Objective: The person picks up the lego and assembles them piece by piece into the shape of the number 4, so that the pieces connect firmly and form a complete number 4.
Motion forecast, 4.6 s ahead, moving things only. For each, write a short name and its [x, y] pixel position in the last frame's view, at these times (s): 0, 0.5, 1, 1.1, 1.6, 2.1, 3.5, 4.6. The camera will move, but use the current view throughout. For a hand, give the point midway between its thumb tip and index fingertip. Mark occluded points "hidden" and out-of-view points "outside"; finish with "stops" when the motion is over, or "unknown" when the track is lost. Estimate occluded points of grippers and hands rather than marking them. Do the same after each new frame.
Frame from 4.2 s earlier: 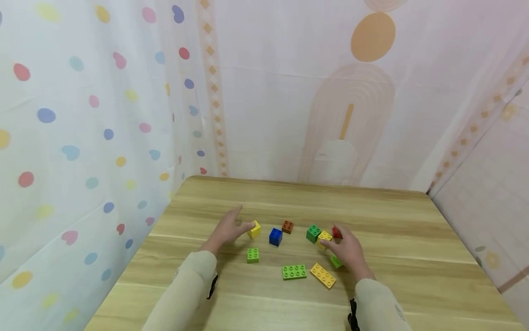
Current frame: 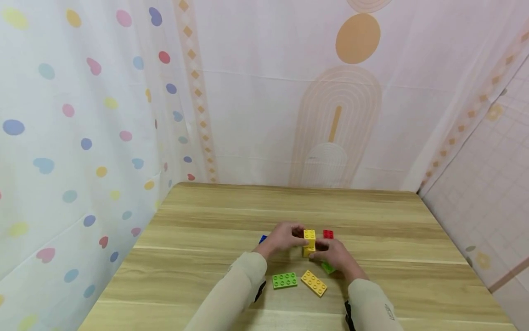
left hand: [296, 237] [298, 239] [297, 240] [297, 241] [297, 239] [296, 239] [270, 229] [273, 273]
right hand: [297, 247] [296, 248] [295, 248] [295, 248] [295, 246] [297, 241] [294, 237] [294, 237]

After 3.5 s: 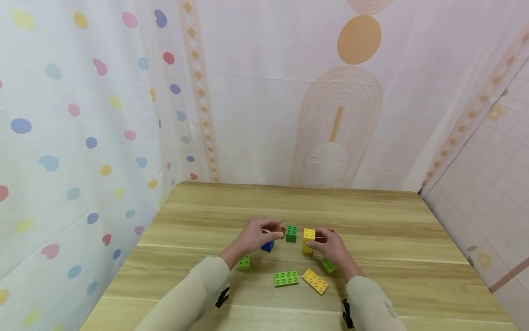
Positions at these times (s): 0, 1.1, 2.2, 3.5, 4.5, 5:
long lime green plate: [286, 279] [286, 279] [285, 278] [289, 236] [301, 225] [305, 231]
left hand: [271, 228] [274, 271] [274, 278] [276, 236] [287, 227] [291, 230]

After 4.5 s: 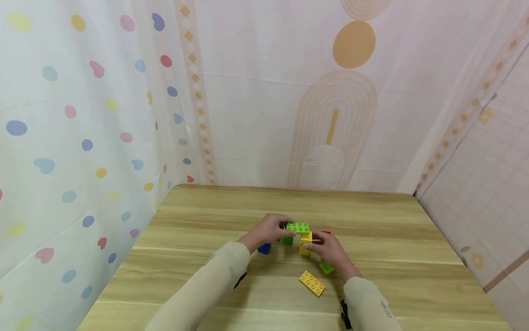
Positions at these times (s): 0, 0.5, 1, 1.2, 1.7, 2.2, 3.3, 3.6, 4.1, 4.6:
left hand: [284, 228] [287, 231] [287, 232] [287, 232] [287, 233] [287, 233] [288, 233] [280, 226] [272, 225] [276, 245]

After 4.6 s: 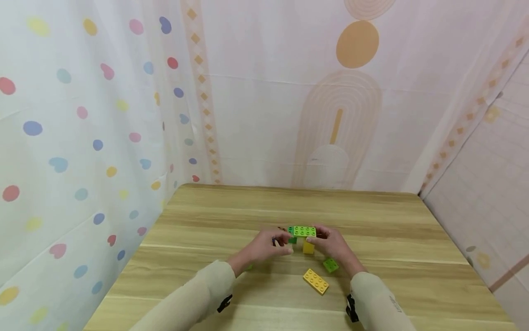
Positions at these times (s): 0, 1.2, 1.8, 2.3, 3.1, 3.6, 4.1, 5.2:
long yellow plate: [316, 281] [316, 281] [317, 282] [316, 281] [304, 267] [287, 240] [286, 219] [295, 227]
left hand: [280, 243] [299, 270] [302, 275] [301, 279] [290, 266] [274, 239] [272, 220] [282, 227]

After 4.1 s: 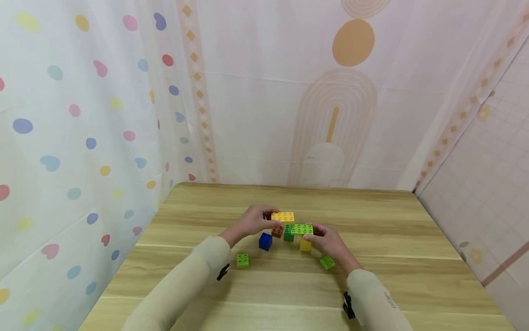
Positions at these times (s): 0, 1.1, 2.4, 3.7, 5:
long yellow plate: [283, 217] [292, 225] stops
left hand: [269, 218] [279, 225] stops

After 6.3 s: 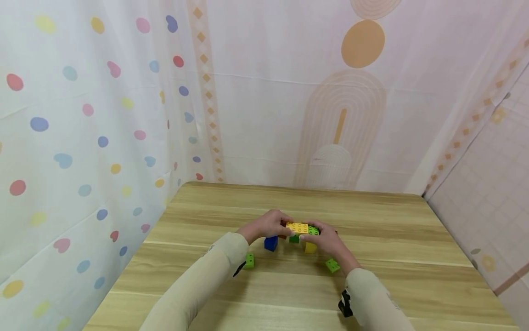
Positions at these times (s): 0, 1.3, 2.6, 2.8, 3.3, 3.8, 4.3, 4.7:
left hand: [284, 230] [264, 216] [260, 222] [261, 223] stops

